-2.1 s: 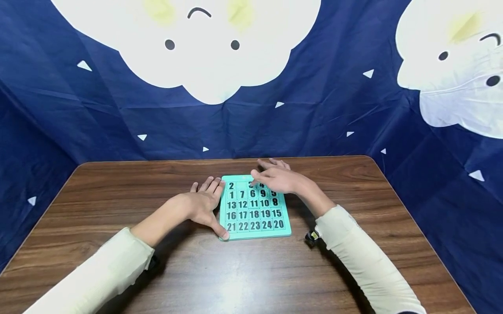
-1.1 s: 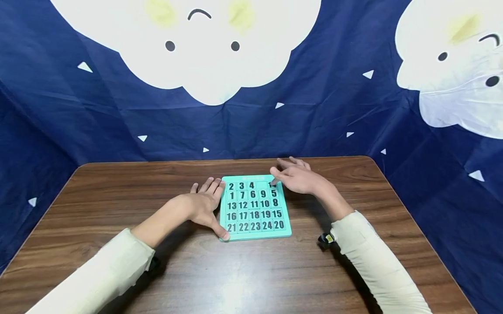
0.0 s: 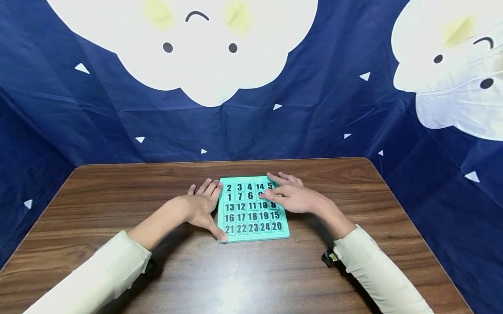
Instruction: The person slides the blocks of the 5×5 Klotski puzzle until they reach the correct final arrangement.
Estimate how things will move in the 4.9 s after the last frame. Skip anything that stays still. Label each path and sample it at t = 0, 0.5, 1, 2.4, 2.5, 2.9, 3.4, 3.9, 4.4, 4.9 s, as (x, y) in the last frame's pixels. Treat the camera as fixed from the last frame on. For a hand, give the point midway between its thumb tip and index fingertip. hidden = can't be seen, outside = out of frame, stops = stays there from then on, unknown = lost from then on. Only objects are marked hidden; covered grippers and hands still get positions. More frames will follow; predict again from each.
teal number 2 tile: (229, 188) (229, 188) (229, 188) (229, 188) (229, 188) (229, 188) (229, 188) (229, 188) (239, 188) (241, 188)
teal number 3 tile: (240, 188) (240, 188) (240, 188) (240, 188) (240, 188) (240, 188) (240, 188) (251, 186) stops
teal number 4 tile: (249, 187) (249, 187) (249, 187) (249, 187) (249, 187) (249, 187) (261, 186) hidden hidden hidden
teal number 5 tile: (270, 186) (270, 185) (269, 185) (260, 186) (262, 186) (272, 186) hidden hidden hidden hidden
teal number 9 tile: (261, 194) (266, 195) (272, 195) (272, 195) (272, 195) (272, 195) (272, 195) hidden hidden hidden
right hand: (258, 195) (255, 189) (262, 186) (258, 187) (256, 186) (259, 183) (254, 185) (243, 188) (232, 189) (224, 194)

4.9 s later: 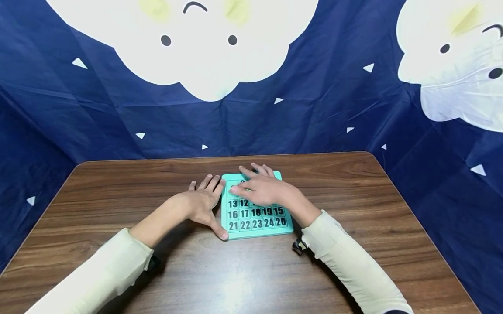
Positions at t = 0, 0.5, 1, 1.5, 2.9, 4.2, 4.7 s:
teal number 6 tile: (252, 192) (252, 193) (240, 193) (240, 193) (240, 193) (240, 193) (233, 197)
teal number 7 tile: (242, 193) (242, 193) (232, 193) (232, 193) (234, 203) (242, 203) (245, 199)
teal number 12 tile: (244, 203) (244, 203) (244, 203) (244, 203) hidden (255, 202) (255, 202)
right hand: (225, 190) (244, 191) (247, 197) (238, 201) (231, 211) (235, 212) (228, 210)

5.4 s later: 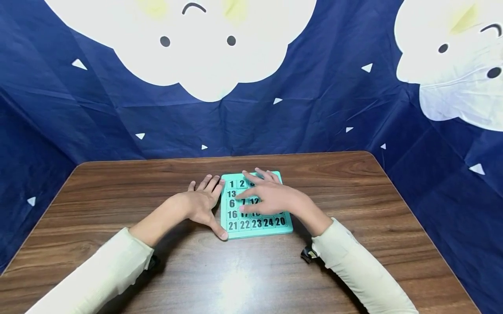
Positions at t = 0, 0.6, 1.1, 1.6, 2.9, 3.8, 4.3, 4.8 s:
teal number 7 tile: (244, 202) (244, 202) (244, 202) (248, 193) hidden (253, 192) (242, 193) (242, 193)
teal number 12 tile: (255, 201) (254, 202) (243, 203) (243, 203) (242, 202) (231, 204) stops
teal number 14 tile: hidden hidden hidden hidden hidden hidden (264, 193) (253, 192)
right hand: (231, 207) (245, 208) (247, 203) (241, 202) (234, 208) (244, 208) (245, 203) (251, 206)

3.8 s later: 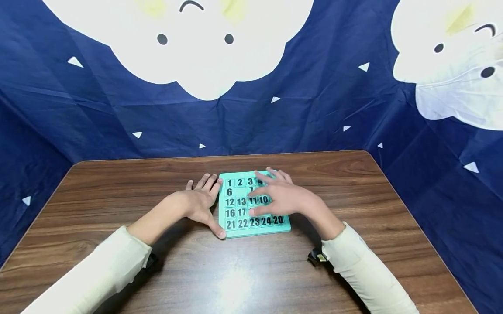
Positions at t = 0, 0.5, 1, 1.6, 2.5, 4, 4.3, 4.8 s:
teal number 7 tile: (251, 191) (240, 192) stops
teal number 8 tile: hidden hidden (273, 199) (273, 199) (270, 198) (261, 190) stops
teal number 11 tile: (253, 201) (253, 201) (253, 201) (253, 201) (253, 201) (253, 201) (260, 200) (263, 200)
teal number 14 tile: hidden (261, 192) (251, 191) (250, 191) (250, 191) (250, 191) (250, 191) (252, 201)
right hand: (242, 207) (243, 202) (249, 204) (270, 205) (262, 209) (253, 200) (252, 210) (249, 211)

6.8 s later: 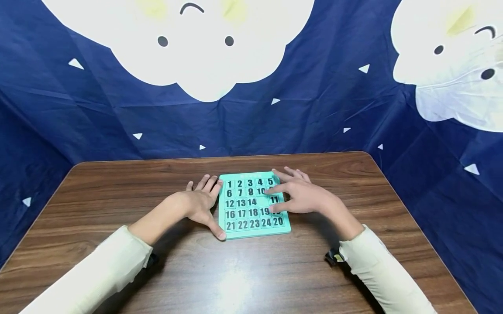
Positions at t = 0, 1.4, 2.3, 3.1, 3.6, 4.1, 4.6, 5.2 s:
teal number 7 tile: (240, 192) (240, 192) (240, 192) (240, 192) (240, 192) (240, 192) (240, 192) (229, 194)
teal number 10 tile: (261, 191) (268, 200) stops
teal number 12 tile: (229, 203) (229, 203) (230, 203) (240, 203) stops
right hand: (262, 203) (254, 205) (225, 215) (228, 210) (223, 211) (222, 204) (227, 205) (237, 204)

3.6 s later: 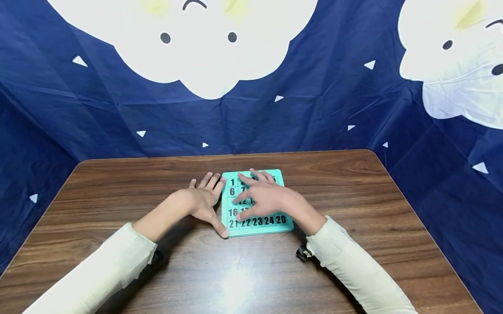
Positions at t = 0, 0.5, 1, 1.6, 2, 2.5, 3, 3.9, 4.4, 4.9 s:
teal number 7 tile: (243, 191) (243, 191) (243, 190) (232, 191) stops
teal number 9 tile: hidden hidden hidden hidden (263, 189) (253, 190) stops
teal number 10 tile: (271, 199) (271, 199) (271, 199) (271, 199) (271, 199) (271, 199) (277, 198) (271, 192) (269, 189) (264, 190)
teal number 11 tile: (276, 194) (276, 194) (276, 194) (276, 194) (276, 194) (275, 188) (264, 189) (265, 190) (266, 198) (266, 198)
right hand: (226, 209) (225, 201) (230, 203) (240, 201) (251, 199) (266, 198) (270, 205) (260, 201) (264, 199) (246, 199)

